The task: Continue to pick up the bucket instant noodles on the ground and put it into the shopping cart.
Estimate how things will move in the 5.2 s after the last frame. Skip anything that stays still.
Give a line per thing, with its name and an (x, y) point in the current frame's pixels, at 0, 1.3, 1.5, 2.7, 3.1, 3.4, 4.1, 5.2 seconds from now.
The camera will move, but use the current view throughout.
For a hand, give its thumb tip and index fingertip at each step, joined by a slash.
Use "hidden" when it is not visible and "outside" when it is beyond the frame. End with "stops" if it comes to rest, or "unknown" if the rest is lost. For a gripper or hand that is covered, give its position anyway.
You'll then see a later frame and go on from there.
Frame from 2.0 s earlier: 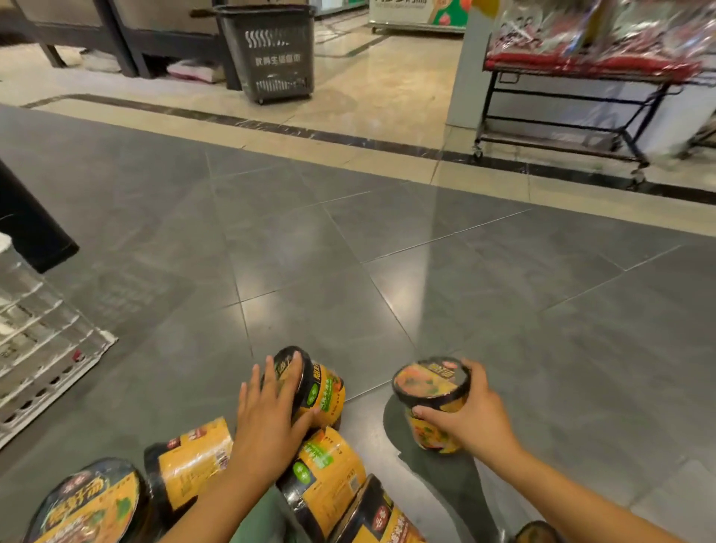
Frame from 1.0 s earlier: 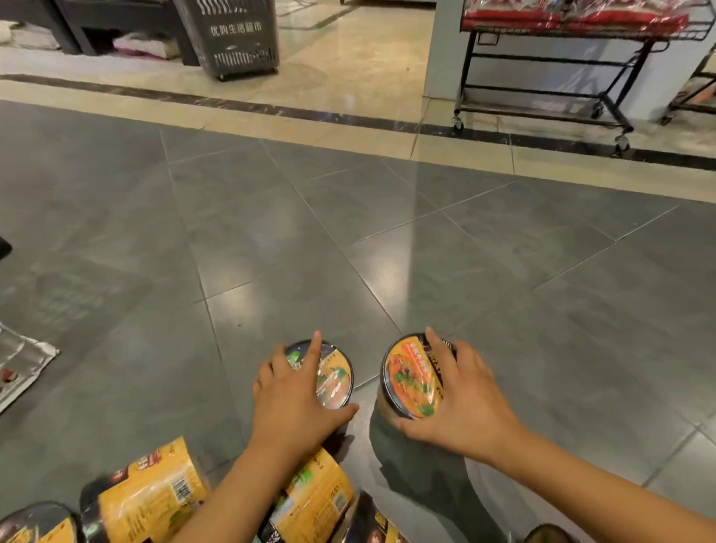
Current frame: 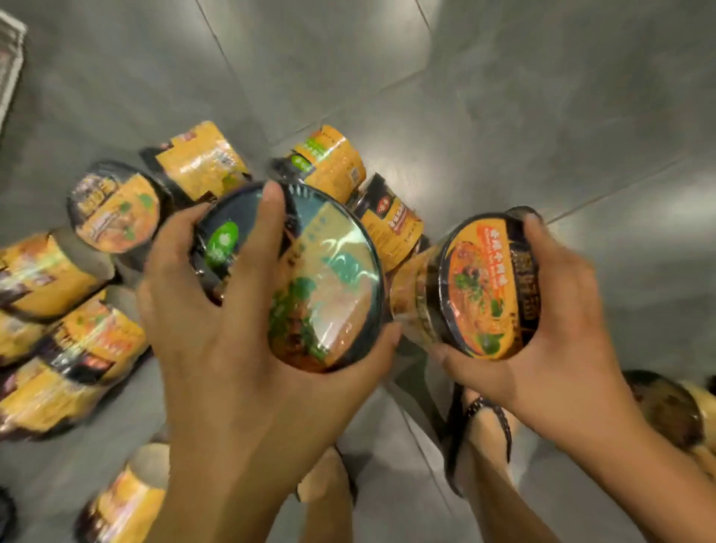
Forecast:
noodle bucket with green logo: (291, 277) hidden hidden hidden hidden hidden outside outside
noodle bucket with orange lid: (475, 287) hidden hidden hidden hidden hidden outside outside

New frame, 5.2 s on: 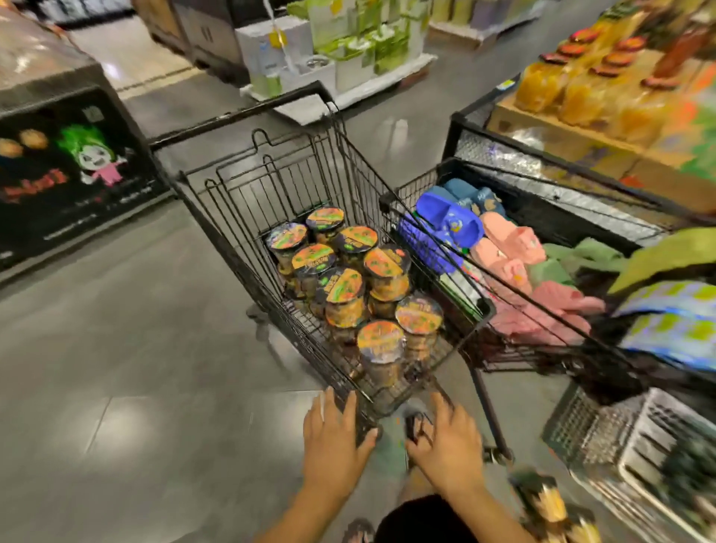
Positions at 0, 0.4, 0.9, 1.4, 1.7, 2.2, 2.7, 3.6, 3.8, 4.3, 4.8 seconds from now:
left hand: (376, 425)/(351, 388) (444, 501)/(424, 444) outside outside outside outside outside outside outside outside outside
right hand: (400, 441)/(439, 397) outside/(545, 529) outside outside outside outside outside outside outside outside outside

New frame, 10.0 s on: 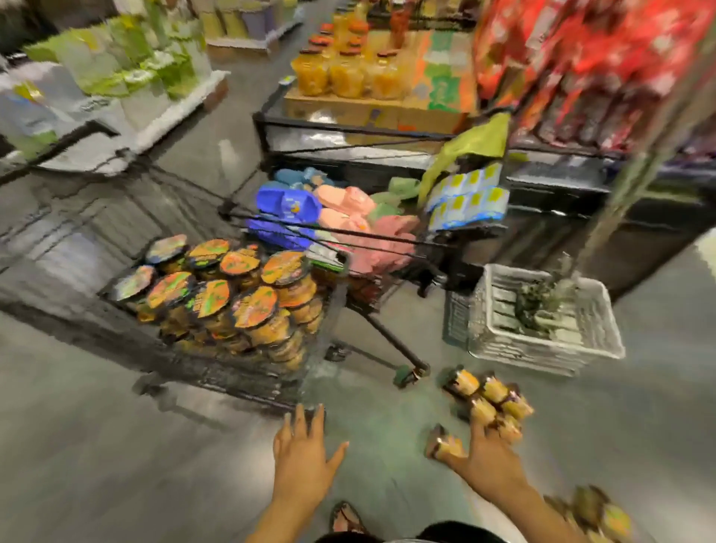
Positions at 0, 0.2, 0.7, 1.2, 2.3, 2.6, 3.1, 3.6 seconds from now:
noodle bucket with green logo: (604, 513) (604, 513) (604, 513) (604, 513) (609, 515) (630, 532) outside (632, 520)
left hand: (348, 437)/(319, 399) (445, 455)/(423, 403) outside/(677, 512) outside/(602, 536) (608, 523)/(618, 489) outside/(644, 511) outside/(671, 538) outside/(661, 523)
right hand: (433, 445)/(472, 410) (549, 507)/(596, 498) outside outside (604, 542)/outside outside outside outside

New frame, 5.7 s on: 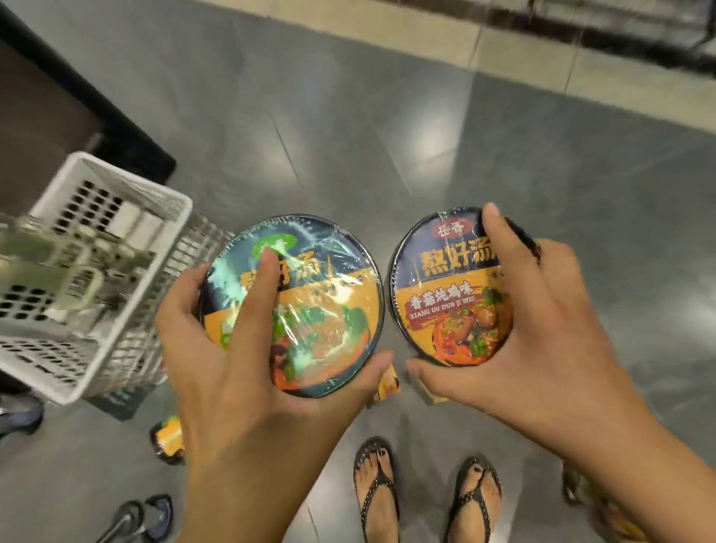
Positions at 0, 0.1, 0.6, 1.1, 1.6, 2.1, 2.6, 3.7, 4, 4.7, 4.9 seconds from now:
noodle bucket with green logo: (293, 305) (232, 279) hidden hidden hidden hidden hidden hidden hidden hidden hidden
mushroom chicken noodle bucket: (461, 287) (464, 247) hidden hidden hidden hidden hidden hidden hidden hidden hidden
left hand: (391, 350)/(282, 239) (361, 386)/(199, 200) unknown
right hand: (414, 380)/(478, 202) (405, 379)/(492, 103) unknown

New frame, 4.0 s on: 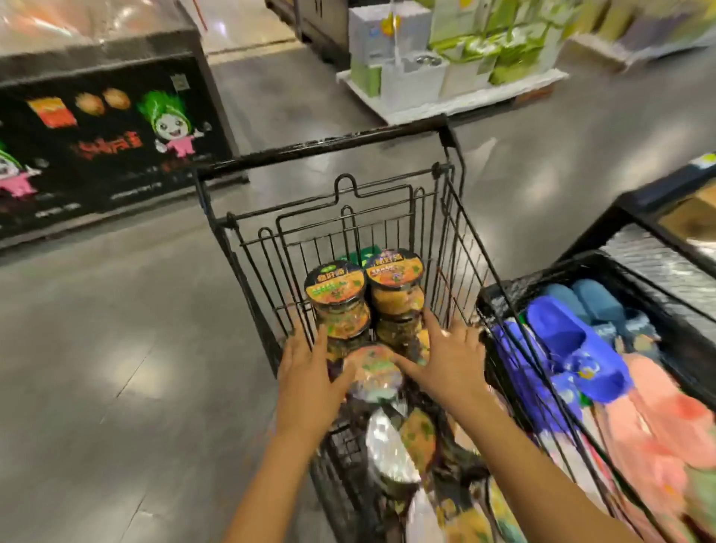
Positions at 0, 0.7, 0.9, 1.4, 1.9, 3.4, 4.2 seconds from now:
left hand: (356, 356)/(320, 316) outside outside unknown
right hand: (389, 353)/(431, 308) outside outside unknown

